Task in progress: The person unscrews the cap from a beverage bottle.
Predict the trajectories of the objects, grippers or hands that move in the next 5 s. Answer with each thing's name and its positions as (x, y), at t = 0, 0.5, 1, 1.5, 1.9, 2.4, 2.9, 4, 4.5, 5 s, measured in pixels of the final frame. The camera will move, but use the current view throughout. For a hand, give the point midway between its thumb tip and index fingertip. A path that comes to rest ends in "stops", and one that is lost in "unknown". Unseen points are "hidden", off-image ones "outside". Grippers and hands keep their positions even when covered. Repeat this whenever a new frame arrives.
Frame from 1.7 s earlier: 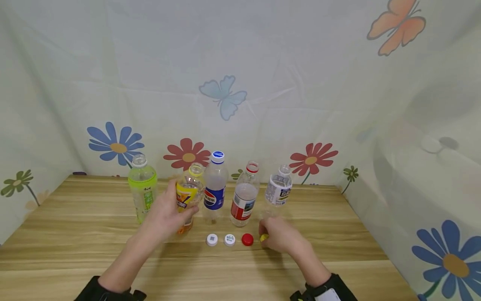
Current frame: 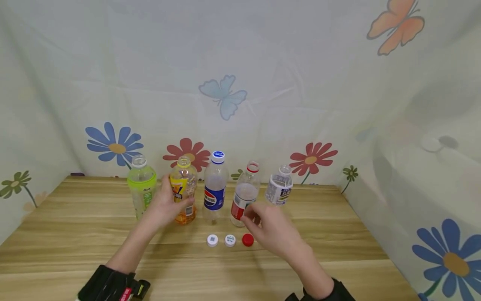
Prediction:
Pepsi bottle with blue label: (215, 189) (215, 189) (215, 189) (215, 189) (215, 189) (214, 189) (216, 192) (228, 218) (226, 223) (221, 232)
white and blue Pepsi cap: (218, 156) (218, 156) (218, 156) (218, 156) (218, 156) (217, 157) (220, 160) (253, 190) (253, 196) (257, 209)
left hand: (189, 183) (187, 182) (187, 185) (188, 187) (188, 190) (195, 193) (205, 197) (229, 212) (235, 221) (229, 229)
right hand: (246, 218) (232, 194) (227, 169) (226, 167) (223, 171) (220, 173) (223, 175) (242, 206) (241, 211) (254, 203)

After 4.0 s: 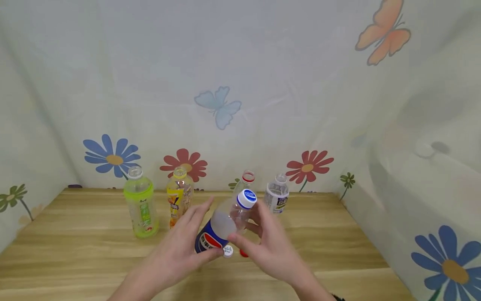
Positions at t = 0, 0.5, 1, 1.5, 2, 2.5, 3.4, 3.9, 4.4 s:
Pepsi bottle with blue label: (222, 227) (221, 232) (216, 241) (217, 242) (216, 243) (214, 243) (209, 244) stops
white and blue Pepsi cap: (247, 198) (248, 204) (252, 217) (252, 221) (252, 222) (250, 222) (244, 224) (242, 229) (243, 230)
left hand: (224, 221) (230, 229) (225, 238) (223, 241) (222, 241) (220, 242) (216, 242) (216, 246) (215, 246)
right hand: (236, 214) (236, 220) (249, 212) (252, 217) (250, 218) (250, 219) (244, 222) (242, 230) (243, 231)

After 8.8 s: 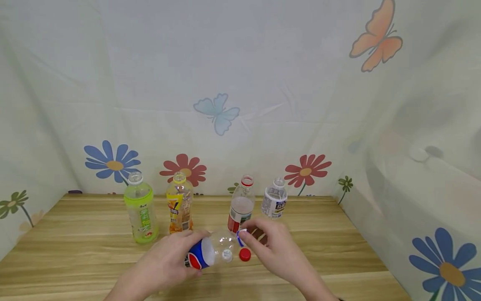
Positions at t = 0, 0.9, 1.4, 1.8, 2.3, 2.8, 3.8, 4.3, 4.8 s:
white and blue Pepsi cap: (243, 235) (244, 236) (243, 234) (242, 234) (242, 236) (243, 235) (243, 237) (246, 233) (254, 232)
right hand: (242, 230) (241, 235) (243, 228) (242, 230) (243, 235) (243, 227) (244, 235) (247, 232) (253, 231)

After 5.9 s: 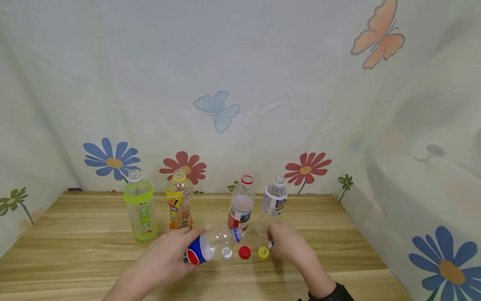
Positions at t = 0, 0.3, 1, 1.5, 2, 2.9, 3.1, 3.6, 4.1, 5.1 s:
Pepsi bottle with blue label: (206, 247) (206, 247) (206, 247) (206, 246) (204, 236) (199, 226) (197, 223) (202, 221) (205, 216) (213, 206)
white and blue Pepsi cap: (271, 245) (272, 247) (274, 251) (276, 253) (278, 255) hidden hidden hidden hidden hidden
left hand: (209, 248) (209, 248) (209, 248) (210, 246) (211, 237) (206, 224) (206, 220) (209, 216) (213, 211) (219, 203)
right hand: (274, 243) (277, 244) (282, 247) (276, 245) (272, 244) (258, 239) (257, 242) (254, 249) stops

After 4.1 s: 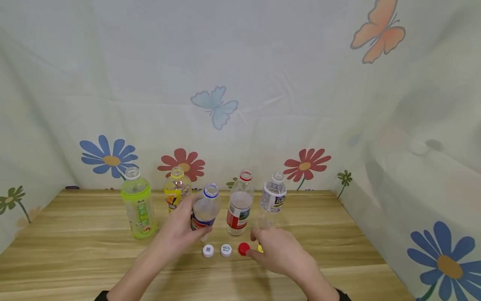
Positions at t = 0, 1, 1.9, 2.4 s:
Pepsi bottle with blue label: (204, 213) (212, 203) stops
left hand: (212, 208) (218, 200) stops

